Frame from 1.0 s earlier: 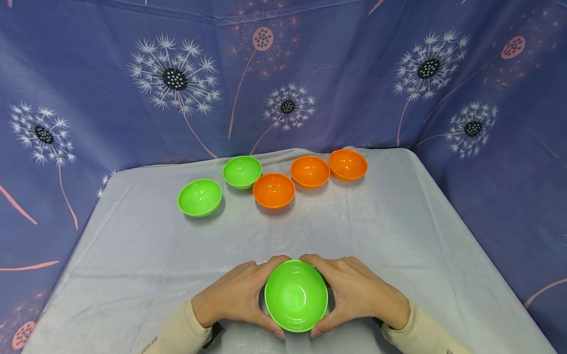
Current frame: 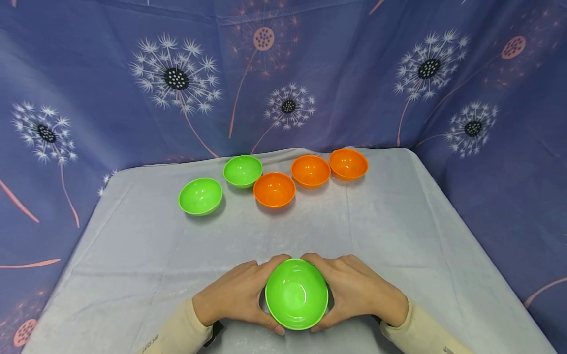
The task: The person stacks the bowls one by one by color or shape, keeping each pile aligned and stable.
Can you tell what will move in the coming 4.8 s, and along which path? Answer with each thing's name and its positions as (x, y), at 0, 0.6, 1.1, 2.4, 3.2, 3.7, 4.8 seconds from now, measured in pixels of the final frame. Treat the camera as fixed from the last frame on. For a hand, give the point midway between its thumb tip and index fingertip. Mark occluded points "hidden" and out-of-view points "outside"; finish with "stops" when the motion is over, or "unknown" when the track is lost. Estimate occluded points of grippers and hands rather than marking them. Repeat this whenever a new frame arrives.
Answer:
left hand: (294, 301) (294, 301) (292, 298) (174, 190) (187, 195) (185, 196) (189, 201)

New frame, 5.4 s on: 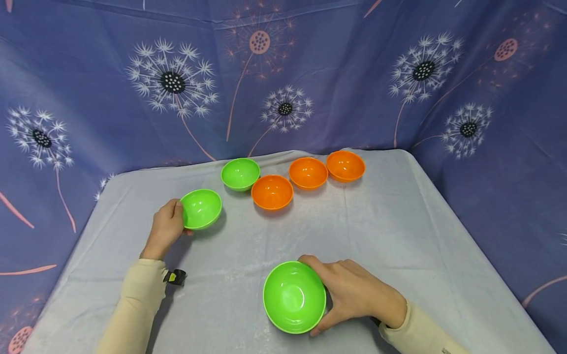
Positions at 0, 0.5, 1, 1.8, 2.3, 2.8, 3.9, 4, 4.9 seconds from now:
green plastic bowl: (199, 209) (204, 210) (208, 209) (218, 214) (223, 218) (226, 221) (239, 232) (241, 232) (258, 251)
left hand: (186, 204) (189, 202) (192, 201) (201, 202) (205, 205) (207, 207) (223, 215) (224, 215) (245, 229)

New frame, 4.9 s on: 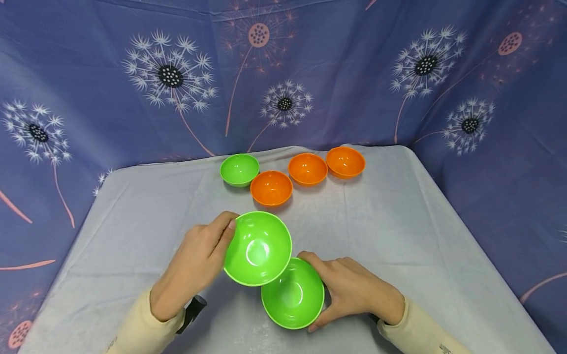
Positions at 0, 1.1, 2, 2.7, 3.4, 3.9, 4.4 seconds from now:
green plastic bowl: (257, 248) (277, 271) (284, 285) (287, 289) (290, 291) stops
left hand: (243, 225) (266, 245) (277, 258) (279, 262) (282, 265) stops

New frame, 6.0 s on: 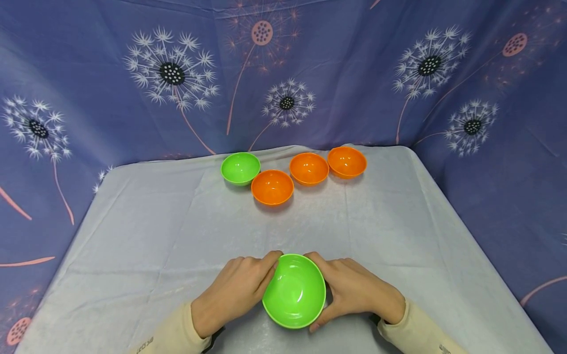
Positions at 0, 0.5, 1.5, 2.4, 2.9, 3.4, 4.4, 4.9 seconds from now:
left hand: (285, 267) (288, 265) (291, 296) stops

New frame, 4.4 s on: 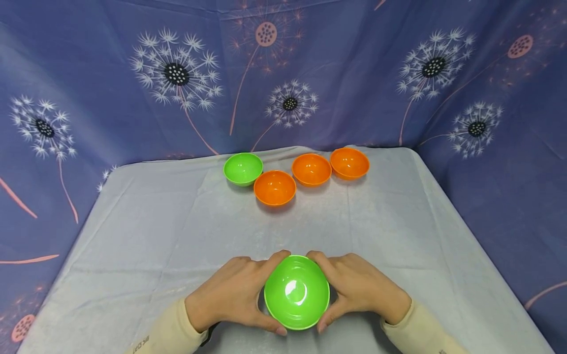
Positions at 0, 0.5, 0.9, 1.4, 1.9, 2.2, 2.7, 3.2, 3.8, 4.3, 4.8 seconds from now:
left hand: (294, 298) (295, 298) (294, 298) (287, 283) (246, 199) (229, 179) (224, 168) (228, 167) (230, 162) stops
right hand: (317, 299) (318, 297) (319, 298) (318, 290) stops

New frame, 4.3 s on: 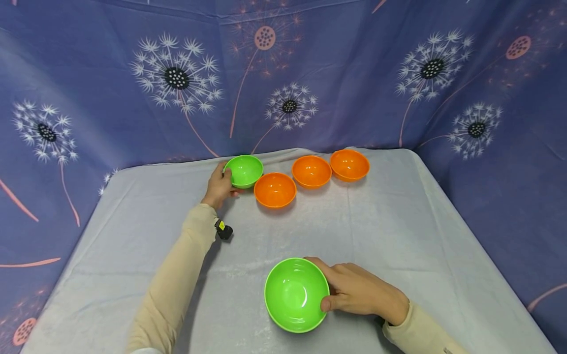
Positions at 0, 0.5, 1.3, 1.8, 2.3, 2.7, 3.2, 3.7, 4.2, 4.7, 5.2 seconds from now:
green plastic bowl: (244, 171) (244, 172) (237, 177) (233, 180) (234, 184) (236, 188) (238, 194) (244, 207) (257, 228) (271, 244) (279, 261)
left hand: (233, 164) (233, 165) (227, 169) (221, 167) (222, 169) (223, 172) (226, 177) (232, 188) (247, 205) (262, 218) (273, 232)

